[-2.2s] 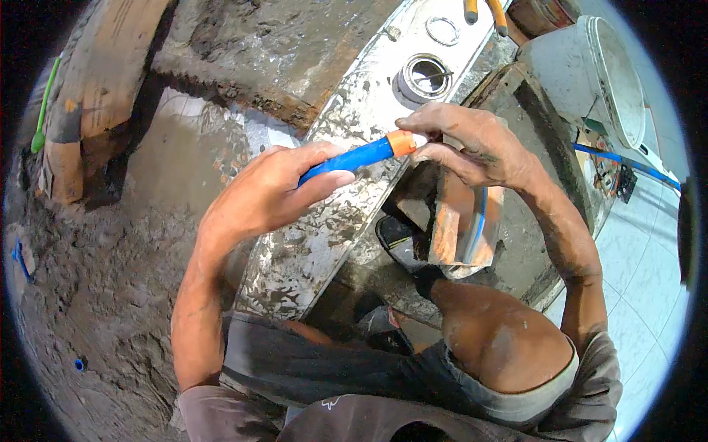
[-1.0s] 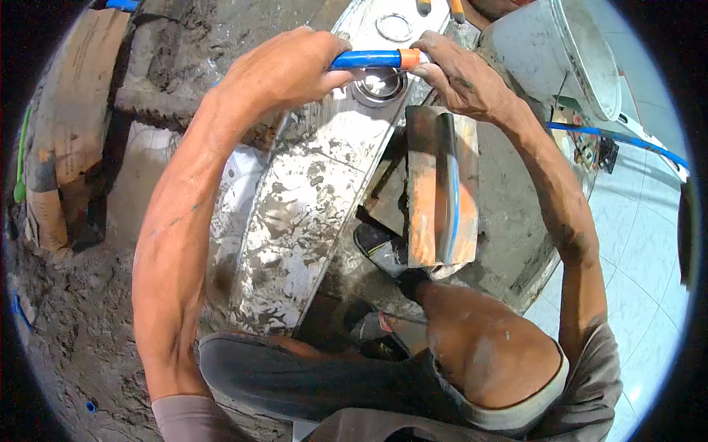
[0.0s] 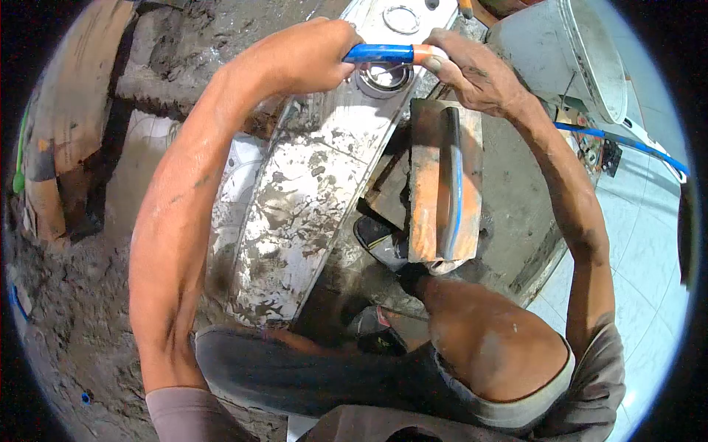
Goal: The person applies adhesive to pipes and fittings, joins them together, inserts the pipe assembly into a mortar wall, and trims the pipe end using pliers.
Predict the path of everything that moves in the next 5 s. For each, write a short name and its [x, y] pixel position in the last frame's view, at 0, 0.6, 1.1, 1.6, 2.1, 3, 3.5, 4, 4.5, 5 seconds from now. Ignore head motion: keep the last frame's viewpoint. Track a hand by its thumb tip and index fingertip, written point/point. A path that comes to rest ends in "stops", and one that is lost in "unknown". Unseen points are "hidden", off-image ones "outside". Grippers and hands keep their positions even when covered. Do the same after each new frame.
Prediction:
blue pipe with orange end fitting: [347, 53] [351, 40] [359, 33] [348, 9] [262, 60] [225, 191] [233, 174] [246, 162] [274, 131] [261, 135]
short blue pipe coupling: [226, 53] [229, 37] [258, 1] outside [343, 17] [380, 164] [427, 68] [429, 76] [414, 87] [446, 133]
thin glue applicator brush: [391, 76] [391, 76] [391, 76] [391, 76] [391, 76] [391, 76] [391, 76] [402, 67] [394, 68] hidden
left hand: [340, 66]/[346, 61] [342, 51]/[339, 48] [332, 35]/[339, 27] outside/[352, 18] [259, 79]/[255, 43] [245, 185]/[226, 185] [251, 171]/[233, 166] [270, 162]/[250, 153] [302, 135]/[278, 112] [280, 142]/[265, 111]
right hand: [430, 61]/[426, 52] [427, 61]/[431, 64] [419, 57]/[417, 68] [422, 63]/[401, 104] [429, 23]/[405, 48] [374, 188]/[390, 170] [412, 69]/[416, 52] [425, 78]/[423, 61] [421, 80]/[412, 65] [393, 125]/[369, 87]

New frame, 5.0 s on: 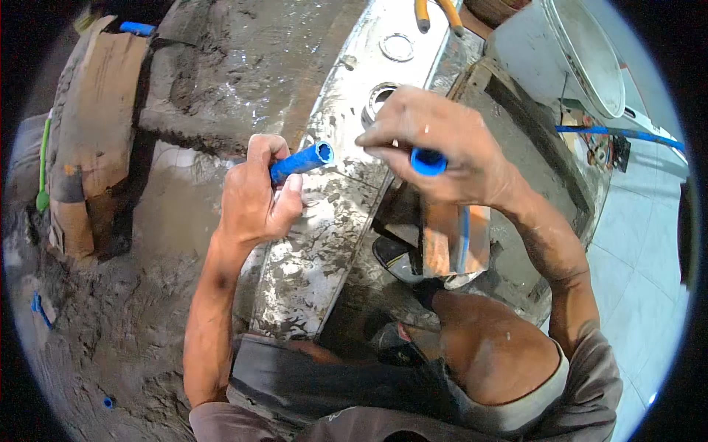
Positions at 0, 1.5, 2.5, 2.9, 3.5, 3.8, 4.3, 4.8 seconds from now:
blue pipe with orange end fitting: [279, 171] [176, 228] [197, 230] [190, 217] [207, 206] [212, 227] [263, 253] [251, 208]
short blue pipe coupling: [428, 161] [282, 221] [256, 208] [256, 156] [289, 152] [262, 164] [326, 216] [422, 114]
left hand: [295, 177]/[280, 150] [183, 231]/[175, 213] [203, 234]/[208, 214] [210, 214]/[197, 193] [212, 209]/[215, 191] [226, 226]/[223, 203] [265, 263]/[278, 248] [265, 211]/[262, 192]
right hand: [384, 159]/[359, 131] [267, 234]/[271, 223] [224, 222]/[212, 207] [219, 184]/[236, 180] [250, 174]/[266, 167] [243, 207]/[256, 197] [308, 227]/[294, 218] [424, 116]/[418, 101]

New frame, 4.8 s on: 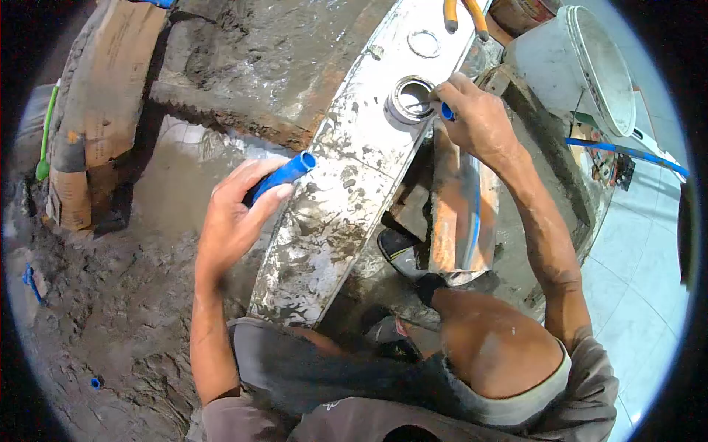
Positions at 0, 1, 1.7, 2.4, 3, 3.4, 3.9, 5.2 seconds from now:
blue pipe with orange end fitting: [271, 183] [341, 121] [363, 97] [363, 99] [365, 93] [349, 93] [339, 109] [365, 98]
short blue pipe coupling: [447, 110] [502, 106] [487, 108] [490, 107] [486, 96] [486, 114] [439, 113] [486, 121]
thin glue applicator brush: [425, 103] [443, 89] [444, 92] [439, 84] [428, 67] [443, 90] [423, 98] [440, 91]
left hand: [287, 188]/[284, 168] [364, 123]/[352, 108] [391, 100]/[379, 80] [377, 96]/[370, 98] [391, 97]/[373, 91] [369, 95]/[362, 81] [358, 110]/[344, 91] [391, 98]/[379, 85]
right hand: [449, 112]/[444, 97] [475, 100]/[478, 90] [467, 102]/[470, 90] [470, 94]/[473, 80] [463, 81]/[468, 71] [469, 109]/[471, 91] [444, 106]/[440, 96] [466, 113]/[465, 99]

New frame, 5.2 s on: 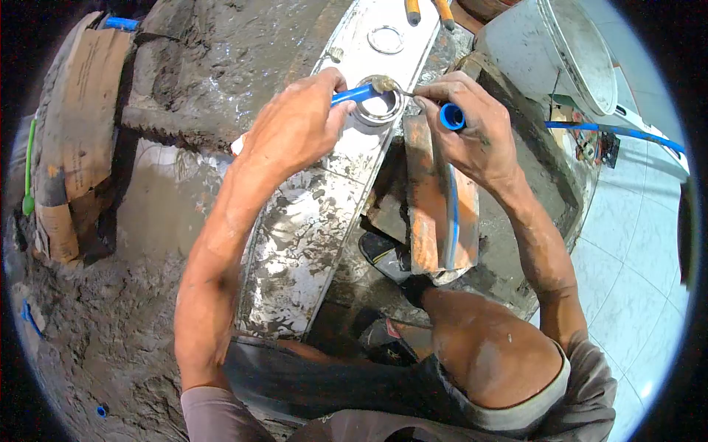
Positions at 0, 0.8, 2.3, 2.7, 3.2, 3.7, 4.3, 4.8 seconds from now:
blue pipe with orange end fitting: [321, 106] [319, 103] [314, 106] [316, 108] [316, 112] [319, 118] [374, 172] [386, 173]
short blue pipe coupling: [451, 116] [445, 114] [456, 113] [454, 103] [447, 96] [462, 90] [434, 115] [422, 93]
thin glue applicator brush: [398, 90] [392, 86] [397, 89] [393, 84] [387, 81] [403, 72] [415, 58] [380, 60]
left hand: [348, 103]/[335, 90] [345, 99]/[333, 87] [339, 98]/[326, 93] [338, 93]/[332, 97] [335, 85]/[338, 104] [335, 91]/[333, 99] [393, 138]/[386, 131] [413, 134]/[397, 127]
right hand: [428, 109]/[426, 94] [429, 109]/[421, 87] [432, 105]/[430, 94] [427, 98]/[427, 89] [420, 92]/[422, 84] [429, 84]/[430, 74] [426, 79]/[413, 74] [387, 88]/[378, 74]

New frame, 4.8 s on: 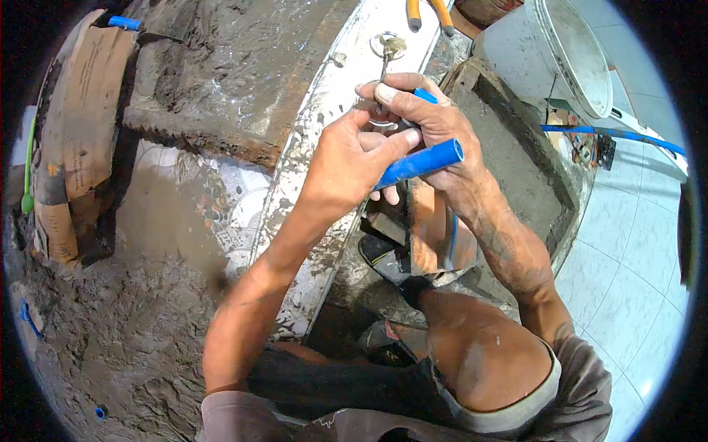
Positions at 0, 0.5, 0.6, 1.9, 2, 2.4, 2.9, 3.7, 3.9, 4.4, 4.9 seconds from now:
blue pipe with orange end fitting: [389, 175] [321, 199] [293, 207] [308, 182] [307, 179] [318, 159] [331, 156] [331, 137] [330, 143] [324, 147] [323, 151]
short blue pipe coupling: [425, 98] [346, 140] [314, 145] [328, 126] [328, 125] [347, 112] [367, 111] [369, 97] [371, 102] [364, 106] [362, 107]
thin glue applicator brush: [385, 66] [415, 61] [401, 91] [374, 100] [377, 102] [413, 88] [401, 101] [399, 94] [403, 91] [400, 105] [399, 103]
left hand: [415, 138]/[400, 131] [336, 162]/[328, 147] [309, 168]/[301, 152] [323, 147]/[312, 139] [323, 145]/[312, 137] [338, 131]/[328, 122] [354, 130]/[347, 115] [351, 109]/[347, 96] [351, 114]/[350, 100] [346, 118]/[343, 104] [345, 120]/[343, 108]
right hand: [392, 94]/[383, 80] [431, 84]/[435, 72] [426, 111]/[423, 93] [395, 103]/[394, 94] [392, 107]/[395, 98] [442, 85]/[433, 87] [433, 100]/[422, 98] [420, 98]/[423, 101] [427, 81]/[422, 78] [422, 109]/[427, 101] [420, 110]/[422, 110]

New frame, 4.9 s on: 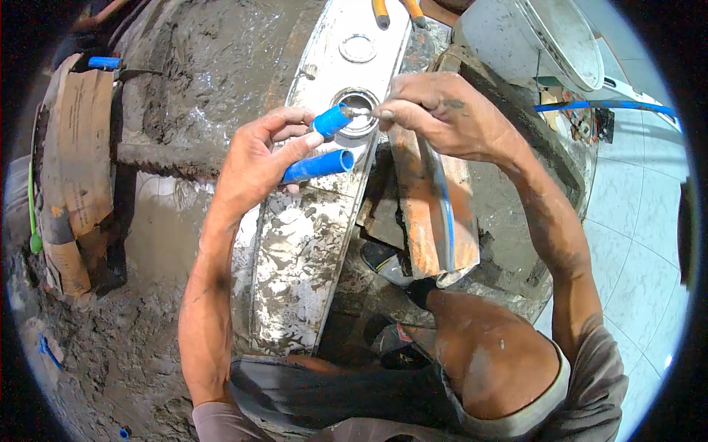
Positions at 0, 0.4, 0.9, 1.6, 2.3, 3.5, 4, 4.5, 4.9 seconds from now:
blue pipe with orange end fitting: [298, 171] [292, 171] [288, 168] [286, 173] [282, 175] [280, 172] [245, 229] [238, 240] [244, 241]
short blue pipe coupling: [331, 120] [329, 120] [328, 118] [325, 126] [320, 126] [294, 98] [259, 160] [250, 174] [258, 175]
thin glue applicator brush: [363, 113] [362, 104] [360, 99] [359, 111] [366, 106] [285, 74] [259, 109] [237, 144] [243, 144]
round metal can lid: [357, 49] [357, 49] [357, 49] [357, 49] [357, 49] [357, 49] [349, 46] [350, 58] [354, 114]
left hand: [314, 138]/[314, 124] [309, 136]/[311, 122] [309, 134]/[312, 120] [301, 141]/[307, 129] [298, 141]/[303, 124] [273, 127]/[301, 122] [241, 180]/[256, 168] [233, 198]/[250, 182] [238, 198]/[256, 183]
right hand: [384, 116]/[390, 115] [385, 104]/[394, 94] [398, 101]/[394, 89] [394, 115]/[398, 103] [406, 113]/[400, 99] [314, 129]/[317, 125] [358, 57]/[345, 28] [349, 70]/[345, 29] [369, 137]/[374, 99]

